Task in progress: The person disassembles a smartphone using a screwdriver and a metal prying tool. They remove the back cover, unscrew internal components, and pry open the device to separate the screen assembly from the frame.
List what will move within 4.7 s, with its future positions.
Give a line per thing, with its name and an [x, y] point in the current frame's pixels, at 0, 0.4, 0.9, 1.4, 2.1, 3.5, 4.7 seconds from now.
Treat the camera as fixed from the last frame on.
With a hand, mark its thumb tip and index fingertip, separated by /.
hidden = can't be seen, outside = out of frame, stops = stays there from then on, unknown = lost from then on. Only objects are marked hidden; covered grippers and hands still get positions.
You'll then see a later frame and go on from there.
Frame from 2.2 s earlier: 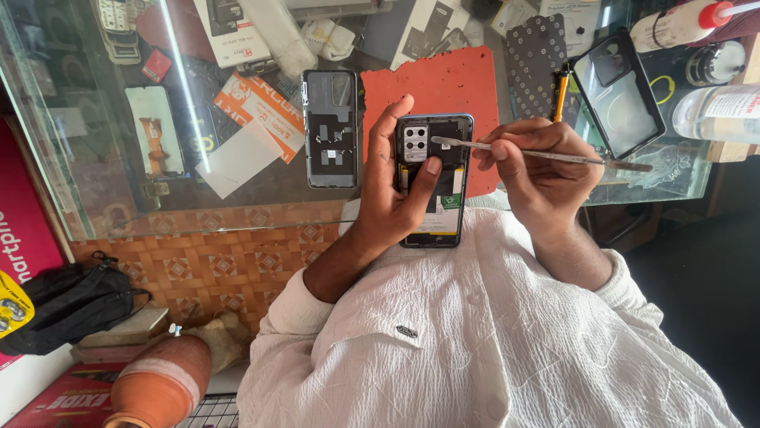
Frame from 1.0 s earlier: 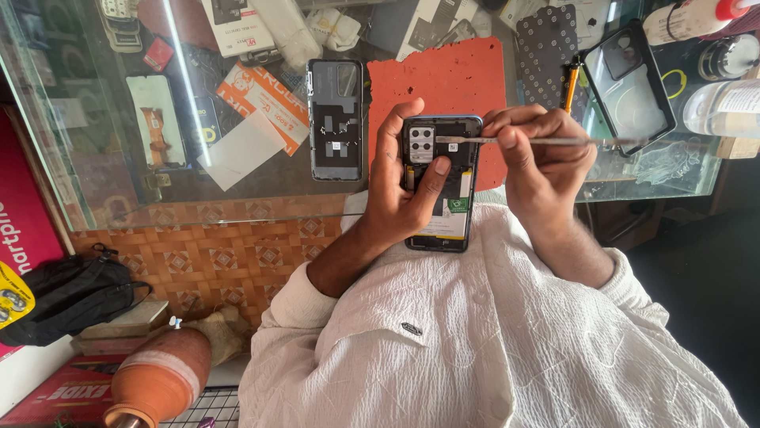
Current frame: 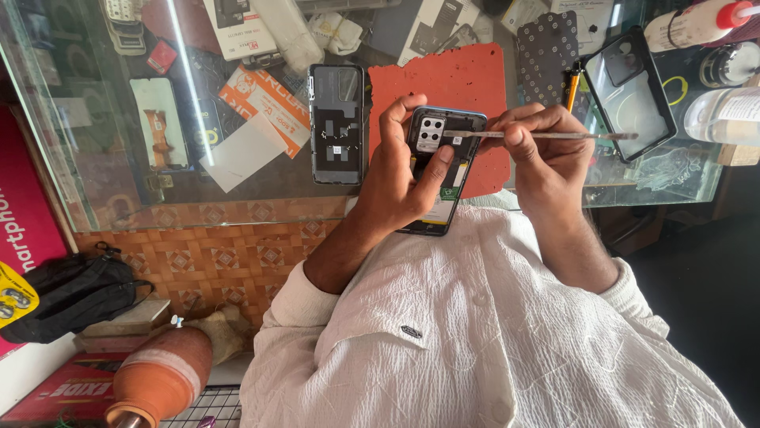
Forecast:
metal prying tool: [540, 136] [526, 156] [524, 160] [525, 176] [565, 174] [517, 210] [546, 193]
left hand: [446, 148]/[418, 93] [442, 146]/[416, 89] [434, 148]/[412, 94] [446, 141]/[419, 84] [434, 147]/[420, 85] [416, 148]/[414, 94] [449, 157]/[427, 96]
right hand: [515, 130]/[517, 133] [497, 148]/[507, 157] [494, 156]/[501, 160] [481, 157]/[499, 162] [532, 160]/[524, 157] [491, 195]/[497, 184] [499, 172]/[525, 178]

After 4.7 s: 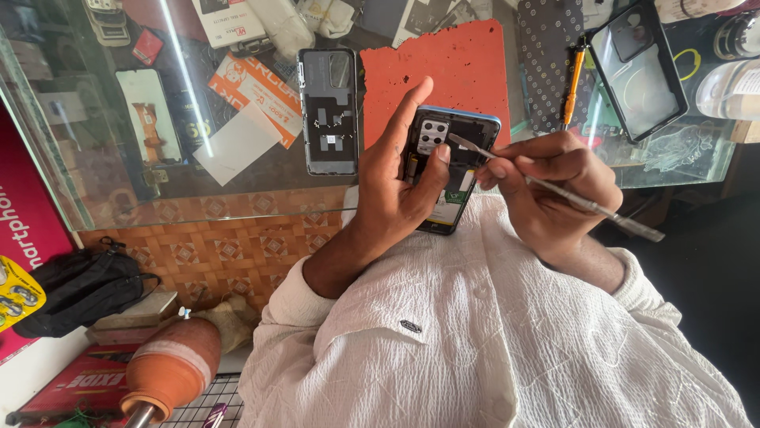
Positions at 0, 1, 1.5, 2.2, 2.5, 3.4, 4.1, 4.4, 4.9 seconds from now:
opened smartphone: [449, 174] [446, 179] [446, 178] [436, 162] [422, 157] [434, 164] [433, 164] [433, 181] [397, 152]
metal prying tool: [549, 185] [541, 159] [542, 153] [524, 173] [523, 159] [508, 166] [508, 167] [509, 168] [535, 89]
phone camera lens cover: [432, 137] [425, 143] [423, 143] [415, 127] [411, 117] [430, 128] [429, 128] [438, 130] [382, 108]
left hand: [445, 149]/[420, 85] [440, 150]/[409, 88] [436, 150]/[407, 90] [432, 138]/[405, 74] [423, 131]/[403, 61] [441, 141]/[427, 72] [438, 141]/[427, 74] [432, 141]/[432, 81] [399, 111]/[380, 60]
right hand: [499, 163]/[526, 169] [500, 154]/[513, 162] [501, 148]/[514, 153] [519, 185]/[510, 158] [619, 200]/[514, 160] [490, 160]/[493, 165] [490, 159]/[493, 163] [495, 156]/[495, 164] [547, 106]/[529, 97]

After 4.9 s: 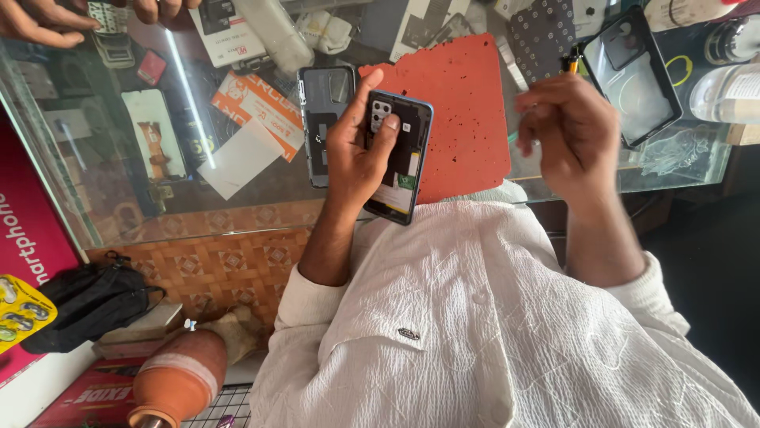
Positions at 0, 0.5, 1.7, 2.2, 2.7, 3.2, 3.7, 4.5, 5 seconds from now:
opened smartphone: [395, 158] [404, 154] [431, 170] [425, 162] [399, 128] [406, 119] stops
metal prying tool: [528, 95] [475, 97] stops
orange screwdriver: [572, 65] [572, 65] [572, 65] [572, 65] [569, 85] [572, 75] [560, 75] [471, 88] [457, 102]
phone camera lens cover: [380, 115] [382, 110] [396, 132] [401, 134] [406, 96] [420, 90] [421, 87] stops
left hand: [397, 118]/[377, 69] [394, 113]/[379, 70] [413, 148]/[378, 78] [416, 149]/[377, 81] [412, 109]/[397, 62] [424, 104]/[410, 66] [421, 103]/[413, 92] stops
right hand: [541, 111]/[523, 103] [486, 126]/[474, 106] [477, 137]/[476, 113] [476, 137]/[477, 118] [542, 92]/[553, 82] [575, 93]/[586, 74] [569, 95]/[573, 76] [466, 97]/[505, 89] [459, 104]/[490, 112]

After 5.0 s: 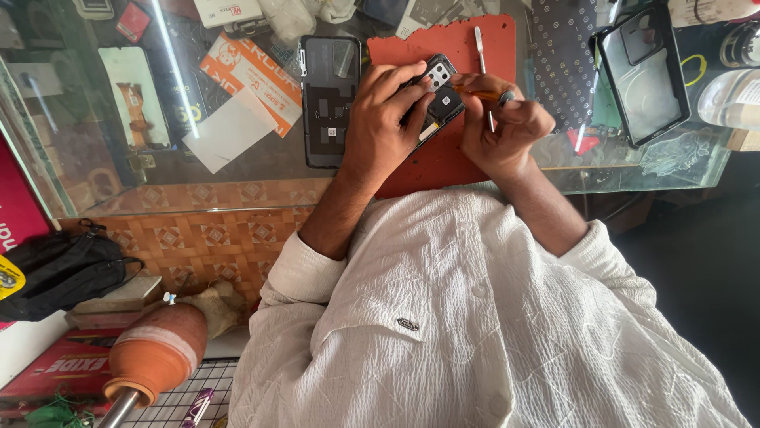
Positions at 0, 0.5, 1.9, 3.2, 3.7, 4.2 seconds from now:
opened smartphone: [418, 109] [416, 110] [420, 112] [412, 162] [423, 192] [395, 237]
metal prying tool: [486, 90] [486, 90] [486, 90] [539, 133] [528, 173] [522, 179]
orange screwdriver: [484, 94] [482, 91] [559, 47] [613, 58] stops
phone camera lens cover: [437, 76] [435, 77] [436, 78] [394, 113] [409, 145] [387, 197]
left hand: [429, 96]/[427, 85] [426, 95]/[424, 81] [435, 95]/[423, 71] [407, 138]/[377, 73] [406, 163]/[396, 107] [386, 202]/[390, 193]
right hand: [470, 95]/[505, 106] [459, 88]/[506, 87] [546, 75]/[577, 28] [533, 118]/[517, 120] [496, 175]/[490, 158] [454, 191]/[466, 185]

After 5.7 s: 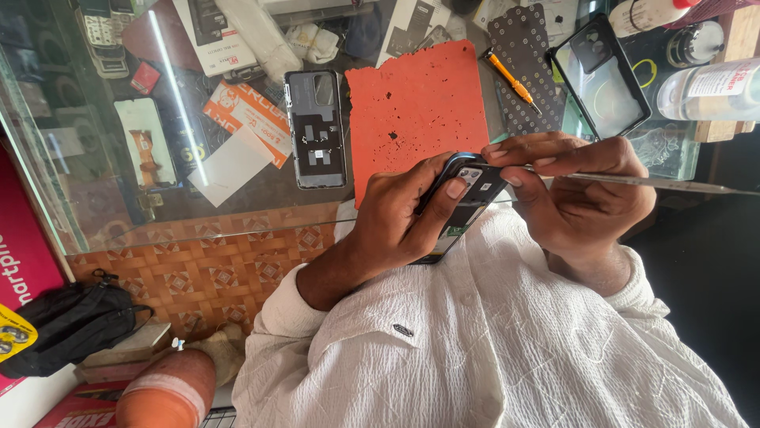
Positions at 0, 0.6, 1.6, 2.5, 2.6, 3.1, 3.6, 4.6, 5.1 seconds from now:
opened smartphone: [457, 212] [453, 212] [464, 209] [462, 200] [461, 199] [454, 199] [443, 193] stops
metal prying tool: [617, 180] [611, 204] [575, 93] [545, 81] [539, 82] [530, 83] [554, 88] [559, 106] [569, 134]
phone camera lens cover: [467, 178] [464, 178] [475, 183] [464, 165] [463, 165] [455, 164] [441, 153] [439, 149] [428, 159]
left hand: [458, 183]/[466, 158] [459, 185]/[463, 164] [459, 178]/[477, 158] [482, 187]/[462, 134] [478, 183]/[458, 137] [460, 176]/[452, 140] [432, 152]/[435, 131] [449, 160]/[432, 127] [440, 172]/[431, 136]
right hand: [512, 164]/[545, 159] [488, 163]/[516, 175] [509, 144]/[532, 140] [494, 129]/[506, 127] [493, 130]/[502, 127] [484, 125]/[493, 123] [483, 124]/[497, 121] [481, 132]/[494, 125] [473, 153]/[490, 148]

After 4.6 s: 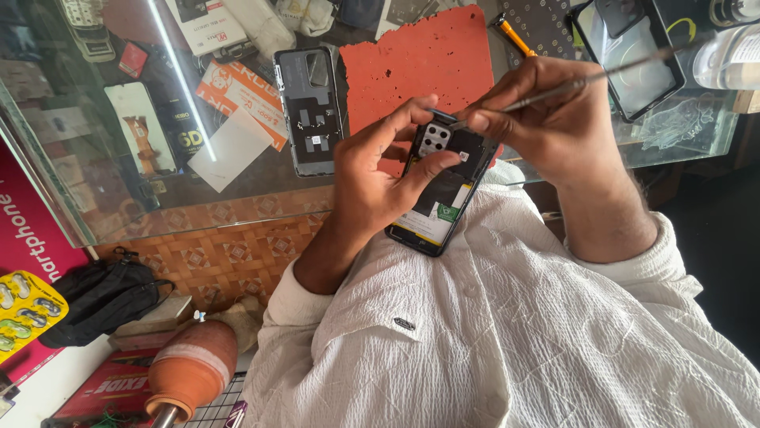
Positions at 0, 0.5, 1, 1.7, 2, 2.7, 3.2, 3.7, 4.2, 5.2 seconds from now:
opened smartphone: [439, 187] [437, 192] [433, 200] [428, 200] [432, 194] [429, 175] [430, 173] [429, 174] [430, 174] [415, 113]
metal prying tool: [570, 86] [580, 120] [552, 89] [525, 86] [519, 89] [525, 78] [527, 79] [526, 81] [526, 81] [558, 22]
phone camera lens cover: [435, 140] [421, 153] [414, 164] [403, 157] [417, 162] hidden hidden [302, 111] [291, 101] [291, 101]
left hand: [446, 151]/[428, 114] [437, 165]/[424, 127] [432, 171]/[415, 145] [424, 156]/[402, 151] [419, 157]/[397, 164] [344, 130]/[334, 114] [273, 103]/[265, 86] [316, 124]/[277, 93] [456, 199]/[385, 112] [420, 145]/[411, 72]
right hand: [482, 117]/[497, 109] [472, 144]/[490, 138] [464, 141]/[480, 139] [441, 140]/[456, 133] [443, 135]/[459, 129] [461, 94]/[474, 94] [465, 97]/[476, 97] [464, 97]/[476, 98] [461, 93]/[476, 94] [537, 55]/[536, 47]

